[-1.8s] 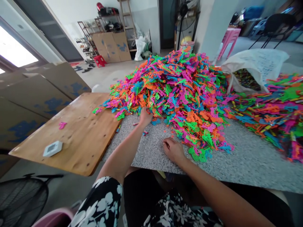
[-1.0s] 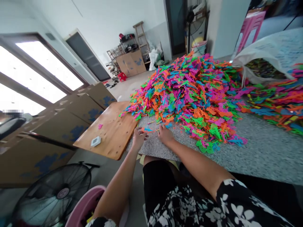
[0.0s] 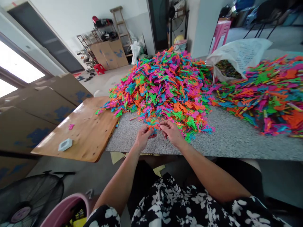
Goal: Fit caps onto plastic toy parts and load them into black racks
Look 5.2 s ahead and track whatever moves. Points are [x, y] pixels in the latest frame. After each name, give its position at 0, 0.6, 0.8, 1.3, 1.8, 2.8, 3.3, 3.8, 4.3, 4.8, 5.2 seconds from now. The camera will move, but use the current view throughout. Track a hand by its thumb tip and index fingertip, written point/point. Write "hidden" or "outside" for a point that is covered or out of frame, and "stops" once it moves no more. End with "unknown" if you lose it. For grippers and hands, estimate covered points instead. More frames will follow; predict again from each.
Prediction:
orange toy gun with blue trigger part: [152, 128] [161, 134] [160, 135] [169, 139] hidden hidden hidden hidden hidden hidden hidden
blue toy gun with green trigger part: hidden [152, 123] [152, 123] [152, 123] [152, 123] [144, 124] [147, 126] [156, 124] hidden hidden hidden
left hand: [155, 130]/[153, 130] [160, 133]/[159, 136] [159, 134]/[159, 136] [159, 131]/[158, 133] [153, 127]/[151, 123] [148, 126]/[146, 130] [151, 127]/[149, 133] [158, 128]/[157, 132] [155, 124]/[154, 120] [135, 126]/[134, 127] [134, 131]/[134, 132]
right hand: [160, 126]/[160, 125] [162, 127]/[162, 130] [161, 129]/[162, 132] [172, 131]/[175, 134] [162, 126]/[162, 127] [153, 123]/[153, 124] [155, 123]/[157, 125] [162, 122]/[163, 124] [171, 114]/[170, 114] [147, 123]/[146, 121] [146, 127]/[147, 128]

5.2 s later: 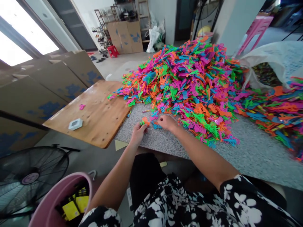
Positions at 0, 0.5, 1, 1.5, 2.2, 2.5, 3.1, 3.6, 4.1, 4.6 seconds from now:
orange toy gun with green trigger part: [145, 121] [146, 122] [146, 122] [148, 121] [162, 123] [166, 129] hidden hidden hidden hidden
blue toy gun with orange trigger part: [156, 126] [156, 126] [156, 126] [156, 126] [156, 126] [156, 126] [156, 126] [145, 131] [154, 124] [166, 124]
small foil tube cap: hidden hidden hidden [160, 119] [172, 126] [173, 129] hidden hidden hidden hidden
small pink foil tube cap: [146, 112] [146, 112] [146, 112] [146, 112] [146, 112] [146, 112] [146, 112] [146, 113] [159, 129] [171, 129]
left hand: [148, 124]/[147, 125] [148, 125]/[148, 127] [147, 125]/[147, 128] [150, 124]/[150, 126] [166, 127]/[166, 131] [169, 133]/[168, 137] [160, 125]/[152, 123] [146, 127]/[144, 125] [151, 120]/[149, 123] [162, 121]/[157, 122]
right hand: [159, 122]/[159, 123] [160, 116]/[156, 111] [154, 113]/[152, 111] [159, 120]/[161, 121] [172, 128]/[172, 125] [172, 131]/[172, 129] [171, 113]/[170, 113] [148, 114]/[147, 114] [158, 132]/[160, 132] [170, 130]/[168, 131]

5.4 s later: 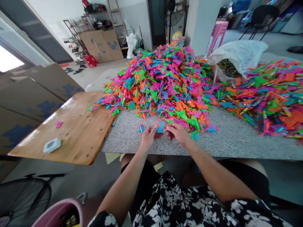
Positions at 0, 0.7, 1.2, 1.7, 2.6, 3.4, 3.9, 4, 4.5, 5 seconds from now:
pink toy gun with blue trigger part: hidden hidden [144, 126] [143, 125] [119, 129] [133, 124] [139, 121] [140, 122] [209, 86] hidden
left hand: [157, 126]/[154, 129] [150, 119]/[149, 115] [142, 128]/[143, 124] [141, 128]/[142, 124] [119, 128]/[122, 128] [132, 122]/[136, 122] [140, 121]/[142, 121] [140, 122]/[143, 122] [125, 124]/[122, 121] [120, 124]/[118, 122]
right hand: [167, 126]/[166, 128] [167, 119]/[165, 120] [141, 113]/[141, 111] [138, 115]/[139, 111] [128, 119]/[132, 119] [140, 126]/[139, 126] [149, 129]/[145, 125] [148, 131]/[144, 126] [200, 100]/[197, 99] [152, 124]/[151, 123]

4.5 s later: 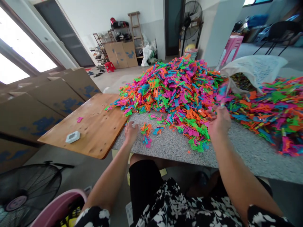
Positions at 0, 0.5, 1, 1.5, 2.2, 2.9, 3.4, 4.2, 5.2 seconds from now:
green toy gun with orange trigger part: [144, 129] [144, 129] [144, 129] [144, 129] [144, 129] [144, 129] [144, 128] [144, 127] [153, 129]
small gold foil tube cap: hidden hidden hidden hidden hidden hidden [156, 129] [162, 132] [161, 129]
left hand: [137, 124]/[135, 122] [132, 124]/[131, 123] [148, 127]/[147, 125] [159, 130]/[159, 130] [159, 125]/[162, 125] [140, 123]/[138, 122] [152, 130]/[154, 129] [147, 131]/[141, 127] [158, 127]/[154, 129]
right hand: [212, 109]/[209, 108] [162, 128]/[161, 127] [164, 127]/[165, 126] [166, 126]/[167, 127] [166, 130]/[165, 130] [195, 113]/[192, 112] [153, 130]/[154, 132] [161, 134]/[161, 133] [161, 132]/[160, 130]

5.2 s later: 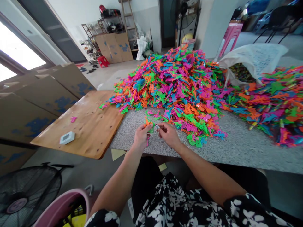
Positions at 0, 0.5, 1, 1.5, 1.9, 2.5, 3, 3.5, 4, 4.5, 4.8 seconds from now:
green toy gun with orange trigger part: [150, 126] [192, 103] hidden hidden hidden hidden hidden hidden hidden hidden hidden
orange plastic toy gun: [147, 126] [146, 126] [147, 125] [153, 124] [159, 130] [159, 130] [163, 136] [170, 145] hidden hidden hidden
small gold foil tube cap: [158, 127] [198, 109] hidden hidden hidden hidden hidden hidden hidden hidden hidden
left hand: [154, 125]/[151, 127] [147, 128]/[144, 127] [149, 128]/[144, 125] [152, 124]/[151, 124] [158, 127]/[159, 126] [159, 128]/[160, 127] [165, 133]/[164, 133] [168, 132]/[167, 134] [154, 115]/[153, 111] [150, 120]/[146, 118] [149, 124]/[144, 122]
right hand: [158, 129]/[157, 127] [199, 111]/[196, 110] [162, 121]/[163, 121] [160, 120]/[162, 120] [161, 123]/[161, 122] [161, 127]/[161, 125] [168, 134]/[166, 133] [176, 141]/[175, 140] [212, 120]/[208, 120] [196, 132]/[194, 130] [182, 130]/[180, 130]

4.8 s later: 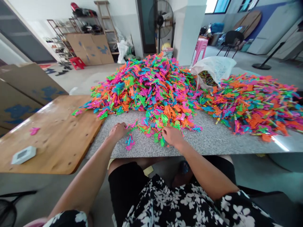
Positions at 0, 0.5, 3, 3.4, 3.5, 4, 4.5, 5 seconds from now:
heap of capped colorful toy guns: [251, 105] [251, 105] outside outside outside outside outside [295, 88]
left hand: [132, 128]/[127, 127] [134, 135]/[128, 127] unknown
right hand: [163, 131]/[161, 132] [178, 109]/[188, 108] [220, 116]/[219, 111] [239, 123]/[250, 117] [240, 124]/[250, 118] [242, 124]/[250, 119] [246, 123]/[253, 120] [247, 123]/[253, 121]

